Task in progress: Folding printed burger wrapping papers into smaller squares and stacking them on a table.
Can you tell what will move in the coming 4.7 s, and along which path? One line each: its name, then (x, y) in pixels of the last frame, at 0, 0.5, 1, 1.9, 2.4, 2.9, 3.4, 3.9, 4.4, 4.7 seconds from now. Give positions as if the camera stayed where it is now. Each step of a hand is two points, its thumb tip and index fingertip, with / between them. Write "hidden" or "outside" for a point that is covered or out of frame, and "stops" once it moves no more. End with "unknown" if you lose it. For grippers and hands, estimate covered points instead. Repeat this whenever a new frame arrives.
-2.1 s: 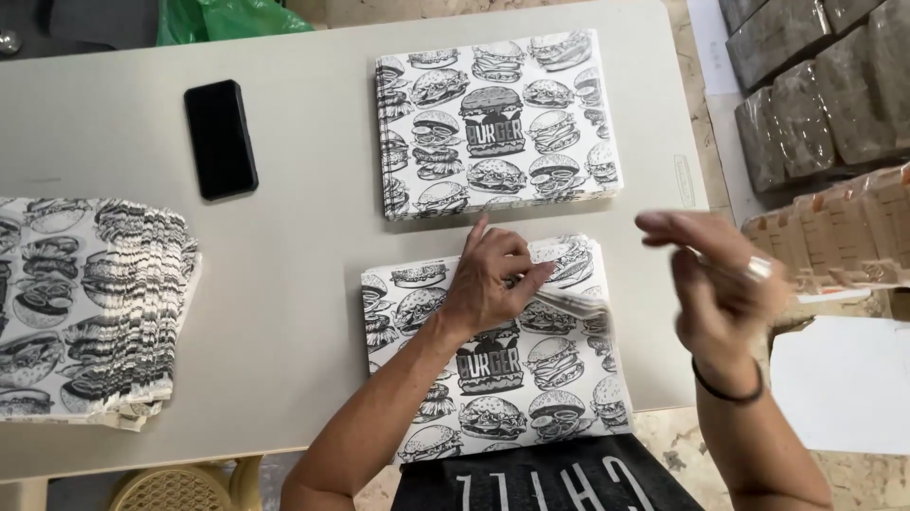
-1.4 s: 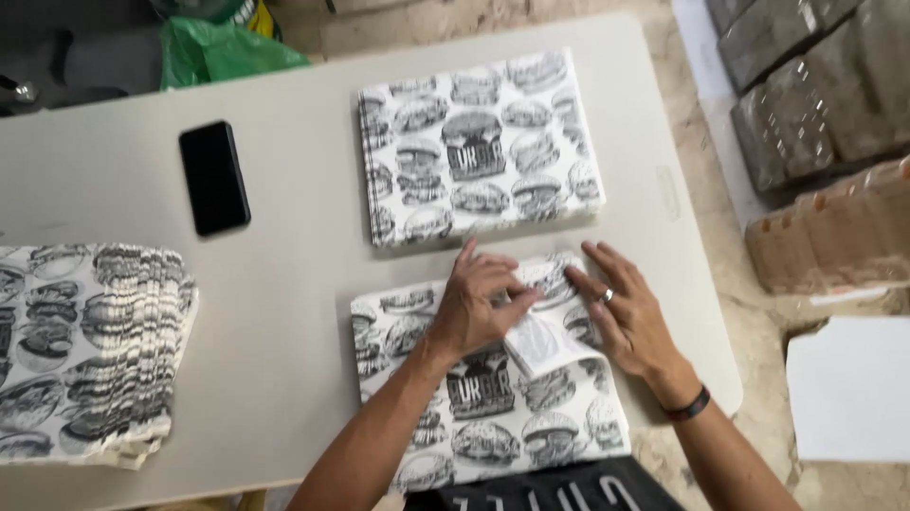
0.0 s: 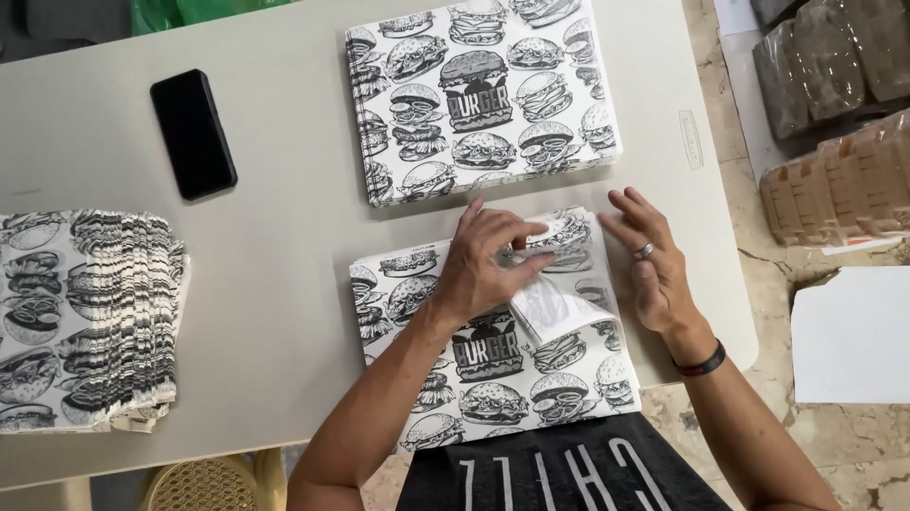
left hand: (549, 259)/(543, 238) (541, 252)/(536, 257) (551, 255)/(526, 261) (547, 251)/(518, 265) (547, 242)/(523, 266) (553, 253)/(527, 238) (547, 244)/(520, 265) (549, 251)/(536, 238) (546, 250)/(545, 225) (550, 254)/(541, 232)
right hand: (642, 268)/(599, 217) (618, 263)/(577, 233) (607, 278)/(566, 237) (600, 278)/(563, 234) (616, 259)/(580, 227) (626, 268)/(588, 220) (616, 258)/(581, 227) (598, 248)/(601, 203) (581, 238)/(582, 243) (577, 238)/(584, 242)

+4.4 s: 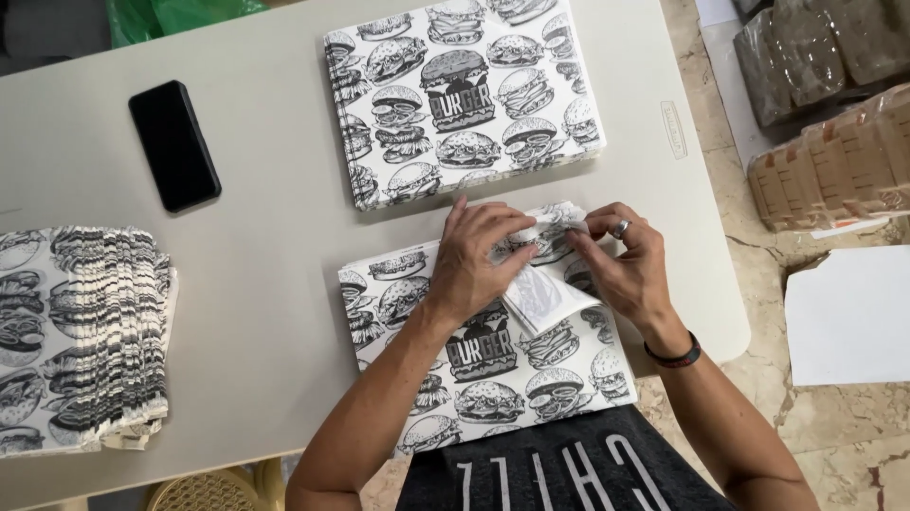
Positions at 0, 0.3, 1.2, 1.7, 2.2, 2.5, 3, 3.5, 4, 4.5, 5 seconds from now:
left hand: (536, 248)/(534, 222) (541, 251)/(531, 230) (531, 247)/(507, 271) (518, 256)/(514, 270) (529, 232)/(522, 261) (534, 239)/(512, 263) (532, 254)/(539, 231) (541, 258)/(539, 250) (526, 266)/(522, 277) (544, 257)/(542, 238) (536, 267)/(536, 259)
right hand: (570, 234)/(572, 239) (566, 234)/(573, 238) (575, 228)/(580, 212) (583, 250)/(556, 222) (580, 250)/(553, 224) (571, 234)/(574, 218) (564, 235)/(569, 239) (556, 248)/(564, 248) (570, 233)/(571, 238) (561, 241)/(572, 248) (574, 239)/(568, 240)

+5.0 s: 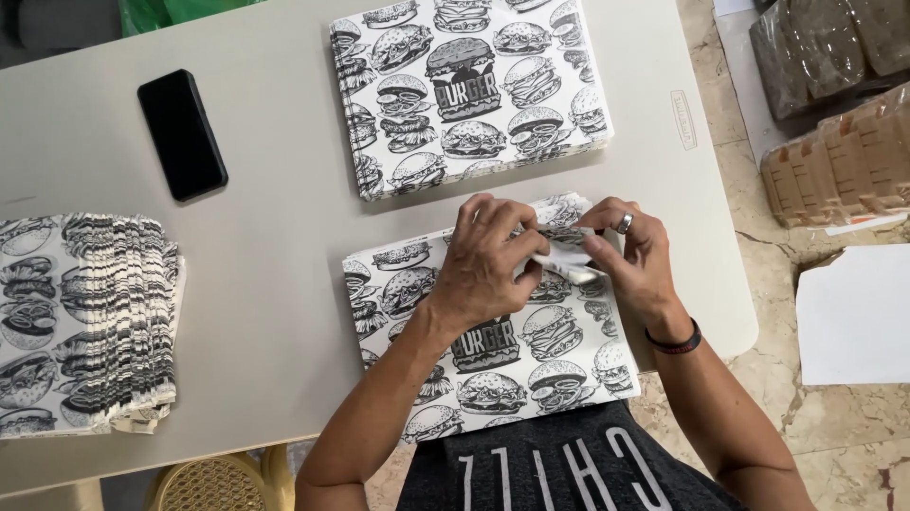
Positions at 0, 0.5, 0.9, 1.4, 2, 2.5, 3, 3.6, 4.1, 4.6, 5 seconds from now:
left hand: (541, 260)/(541, 252) (533, 280)/(543, 270) (538, 266)/(545, 259) (532, 275)/(562, 250) (535, 261)/(552, 256) (528, 274)/(555, 259) (533, 260)/(552, 254) (534, 264)/(574, 237) (528, 263)/(555, 211) (511, 248)/(533, 216) (513, 243)/(527, 218)
right hand: (579, 231)/(573, 232) (571, 229)/(573, 231) (569, 231)/(575, 232) (573, 228)/(577, 229) (572, 228)/(579, 232) (573, 227)/(581, 233) (573, 227)/(583, 234) (573, 229)/(578, 232) (587, 253)/(554, 254) (583, 242)/(579, 213) (575, 234)/(571, 217)

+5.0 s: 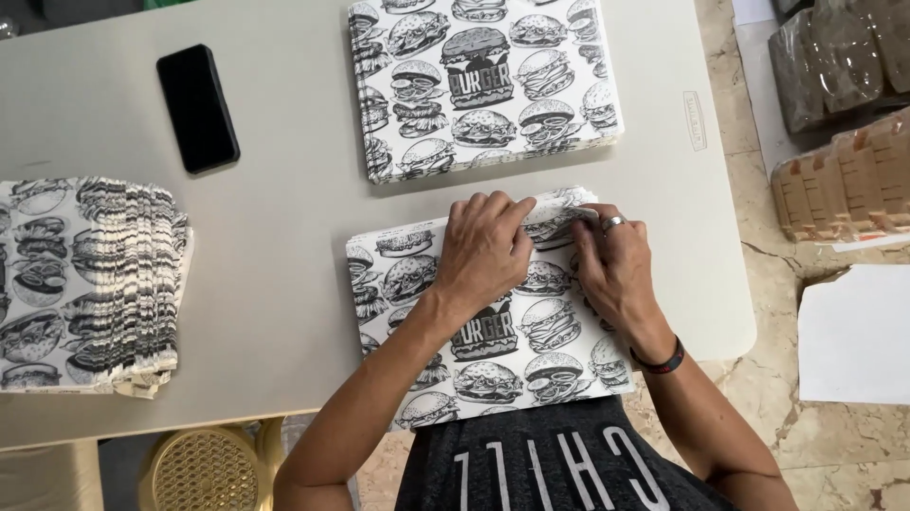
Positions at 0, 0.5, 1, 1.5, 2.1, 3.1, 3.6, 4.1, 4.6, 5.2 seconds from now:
left hand: (516, 231)/(532, 208) (525, 222)/(512, 250) (537, 252)/(519, 257) (536, 246)/(529, 224) (542, 233)/(511, 249) (541, 232)/(508, 248) (544, 230)/(514, 251) (542, 230)/(509, 245) (538, 223)/(521, 244) (541, 232)/(512, 247)
right hand: (578, 225)/(575, 209) (593, 311)/(566, 275) (592, 234)/(573, 197) (623, 233)/(580, 198) (597, 231)/(568, 208) (595, 233)/(567, 207) (618, 223)/(580, 200) (597, 232)/(568, 205) (622, 226)/(584, 196) (598, 231)/(569, 207)

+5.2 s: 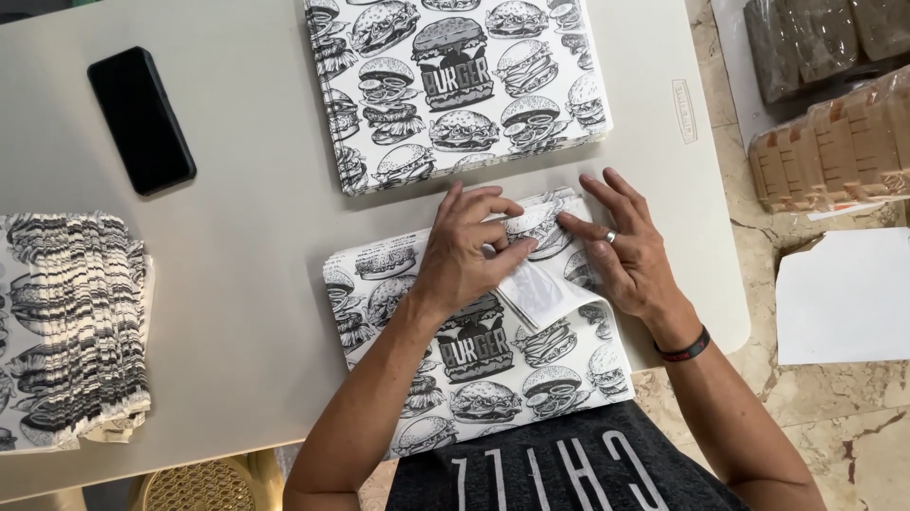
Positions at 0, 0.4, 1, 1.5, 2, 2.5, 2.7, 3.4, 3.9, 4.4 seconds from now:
left hand: (532, 243)/(502, 260) (535, 246)/(513, 248) (532, 241)/(497, 258) (533, 232)/(505, 262) (530, 234)/(499, 257) (528, 228)/(502, 261) (526, 230)/(503, 259) (523, 226)/(504, 247) (529, 227)/(501, 255) (530, 228)/(505, 250)
right hand: (594, 243)/(560, 217) (623, 236)/(577, 205) (596, 243)/(560, 215) (618, 235)/(575, 208) (599, 240)/(563, 212) (617, 230)/(575, 208) (603, 235)/(570, 208) (624, 238)/(579, 206) (602, 238)/(564, 212) (622, 234)/(577, 208)

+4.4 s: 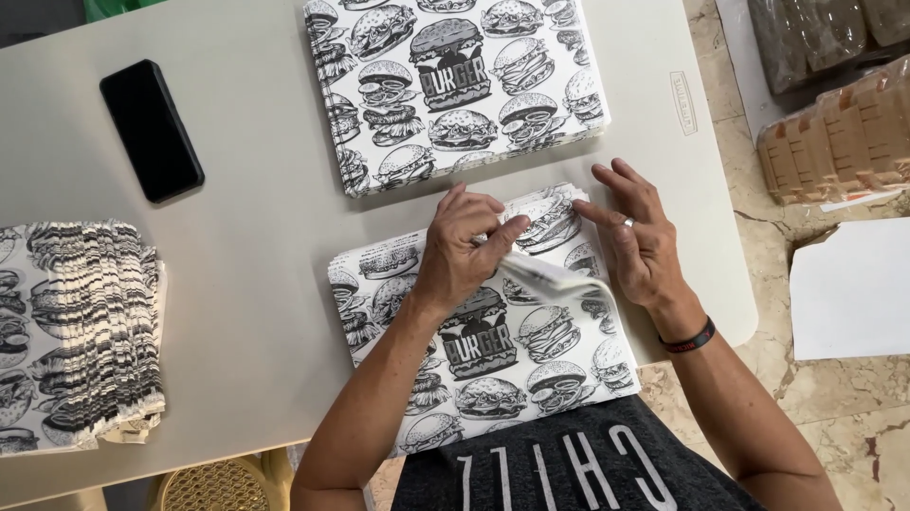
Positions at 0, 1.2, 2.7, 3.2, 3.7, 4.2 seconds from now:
right hand: (620, 227)/(575, 204) (623, 226)/(576, 205) (599, 231)/(561, 207) (621, 229)/(576, 200) (599, 232)/(561, 208) (637, 233)/(581, 196)

